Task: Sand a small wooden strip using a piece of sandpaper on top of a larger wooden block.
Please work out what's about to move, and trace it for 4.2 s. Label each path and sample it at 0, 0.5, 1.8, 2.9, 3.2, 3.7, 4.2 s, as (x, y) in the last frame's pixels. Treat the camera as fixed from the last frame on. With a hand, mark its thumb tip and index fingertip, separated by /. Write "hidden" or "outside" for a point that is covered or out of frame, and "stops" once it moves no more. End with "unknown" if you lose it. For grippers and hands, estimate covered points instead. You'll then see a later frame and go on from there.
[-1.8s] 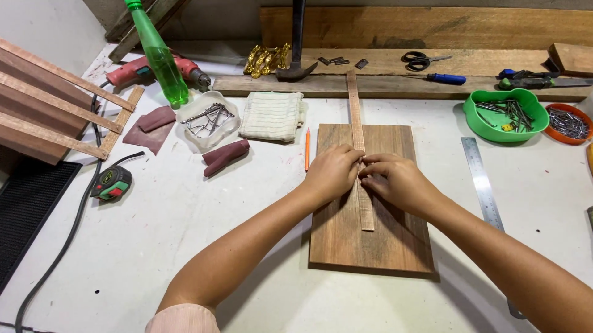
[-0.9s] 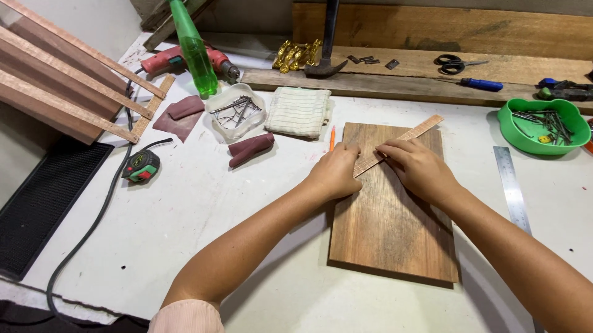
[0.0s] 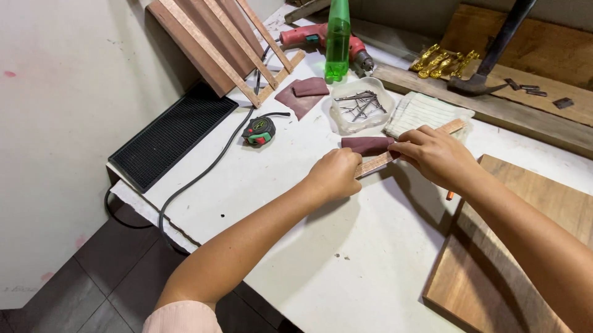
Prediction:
left hand: (350, 181)/(351, 173) (346, 168)/(354, 159) outside outside outside outside outside
right hand: (398, 159)/(390, 146) (400, 151)/(383, 142) outside outside outside outside outside

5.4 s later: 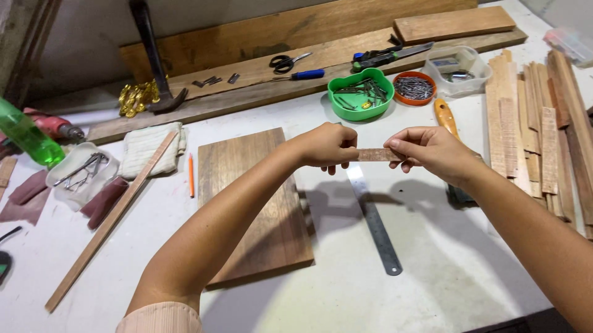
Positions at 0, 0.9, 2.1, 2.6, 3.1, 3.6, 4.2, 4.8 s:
short pale wooden strip: (372, 154) (246, 179) (244, 191) (244, 191) (244, 191) (244, 191) (244, 191) (242, 195)
rolled maroon sandpaper: (105, 201) (105, 201) (105, 201) (105, 201) (92, 191) (100, 173) (226, 174) (233, 179)
left hand: (356, 154)/(347, 159) (230, 203)/(225, 181) (191, 180)/(190, 165) (61, 202)/(50, 189) (71, 205)/(55, 202) (78, 197)/(56, 185) (207, 193)/(198, 184) (222, 230)/(231, 212)
right hand: (395, 140)/(386, 146) (257, 173)/(240, 164) (205, 164)/(201, 156) (68, 194)/(56, 183) (87, 192)/(75, 183) (81, 186)/(89, 175) (217, 181)/(209, 173) (233, 187)/(226, 179)

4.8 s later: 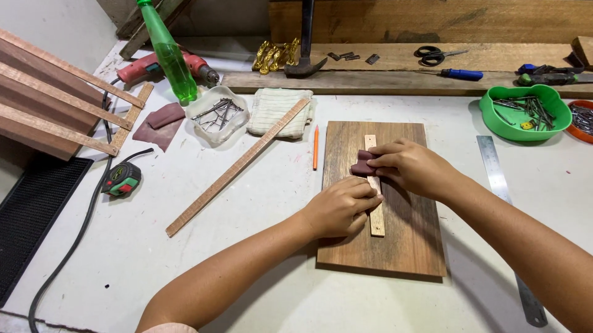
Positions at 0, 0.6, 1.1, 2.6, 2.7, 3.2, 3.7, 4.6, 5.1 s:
short pale wooden strip: (374, 185) (374, 186) (374, 174) (373, 175) (373, 176) (373, 178) (375, 179) (377, 179) (375, 172)
rolled maroon sandpaper: (365, 165) (363, 163) (362, 126) (360, 124) (364, 125) (384, 130) (365, 154) (364, 128) (364, 152)
left hand: (364, 217)/(380, 201) (361, 213)/(376, 198) (361, 202)/(374, 188) (362, 195)/(375, 188) (370, 191)/(386, 185) (367, 186)/(372, 181) (359, 197)/(372, 186) (361, 202)/(372, 188) (355, 194)/(370, 177)
right hand: (379, 175)/(371, 164) (375, 174)/(369, 162) (371, 137)/(370, 127) (371, 134)/(369, 124) (373, 134)/(371, 124) (394, 142)/(391, 130) (378, 165)/(371, 155) (372, 134)/(370, 125) (375, 161)/(370, 151)

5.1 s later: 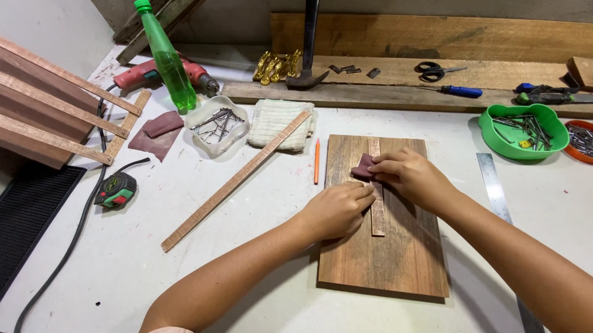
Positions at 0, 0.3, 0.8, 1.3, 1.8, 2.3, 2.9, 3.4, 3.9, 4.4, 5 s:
short pale wooden strip: (376, 188) (375, 183) (379, 198) (372, 176) (379, 181) (393, 205) (394, 190) stops
rolled maroon sandpaper: (365, 167) (364, 133) (395, 148) (373, 169) (395, 157) (390, 178) (383, 161) (384, 135) (381, 152) (385, 170) (387, 133)
left hand: (357, 211)/(373, 195) (361, 207)/(373, 193) (373, 187)/(381, 178) (374, 189)/(360, 181) (375, 193)/(357, 186) (387, 215)/(390, 206) (388, 213)/(387, 199) (387, 208)/(391, 198) (386, 209)/(388, 200) (383, 204)/(387, 198) (386, 200)/(408, 190)
right hand: (378, 178)/(372, 168) (374, 144)/(371, 135) (405, 160)/(401, 148) (377, 186)/(378, 176) (404, 170)/(403, 161) (401, 191)/(394, 180) (397, 171)/(392, 161) (391, 145)/(389, 138) (392, 165)/(390, 155) (397, 183)/(393, 175) (398, 145)/(394, 136)

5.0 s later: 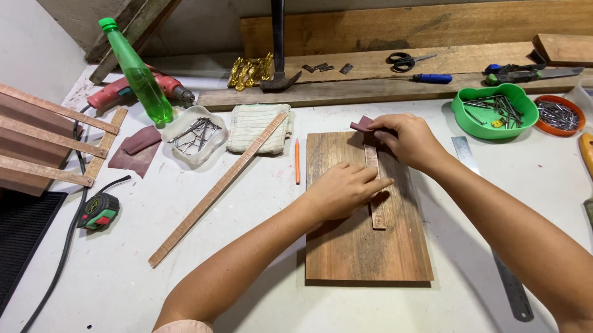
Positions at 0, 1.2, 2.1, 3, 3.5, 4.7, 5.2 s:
short pale wooden strip: (374, 179) (364, 181) (362, 181) (352, 170) (365, 178) (353, 183) (359, 189)
rolled maroon sandpaper: (363, 126) (346, 132) (358, 131) (335, 132) (364, 139) (353, 132) (357, 157)
left hand: (368, 192)/(388, 180) (358, 222)/(370, 199) (359, 201)/(367, 193) (342, 199)/(354, 189) (353, 184)/(357, 173) (354, 186)/(351, 177) (353, 191)/(358, 183)
right hand: (375, 136)/(370, 128) (355, 138)/(352, 129) (369, 144)/(365, 133) (345, 140)/(342, 133) (373, 155)/(369, 143) (363, 142)/(358, 133) (373, 168)/(367, 154)

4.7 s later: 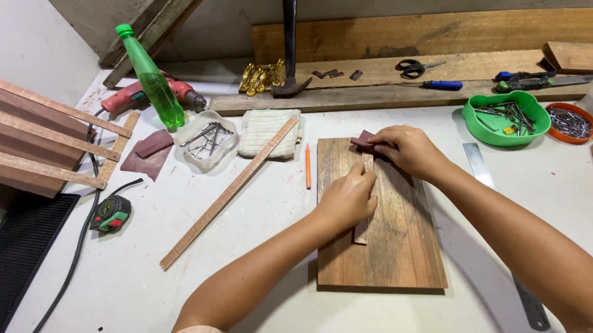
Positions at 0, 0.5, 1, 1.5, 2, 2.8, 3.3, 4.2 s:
long thin wooden strip: (230, 192) (230, 192) (230, 192) (230, 192) (230, 192) (230, 192) (227, 188) (365, 176)
short pale wooden strip: (365, 192) (371, 198) stops
rolled maroon sandpaper: (363, 142) (368, 166) (367, 157) (340, 148) (197, 151) (168, 172) (172, 180) (172, 180)
left hand: (367, 196)/(364, 187) (366, 200)/(371, 193) (365, 205)/(365, 208) (337, 174)/(325, 149) (182, 177)/(166, 155) (152, 192)/(136, 174) (214, 196)/(201, 183) (355, 189)/(351, 178)
right hand: (375, 152)/(370, 143) (387, 177)/(380, 164) (380, 164)/(374, 155) (345, 160)/(337, 149) (181, 163)/(165, 152) (155, 169)/(139, 165) (215, 175)/(202, 171) (392, 180)/(378, 168)

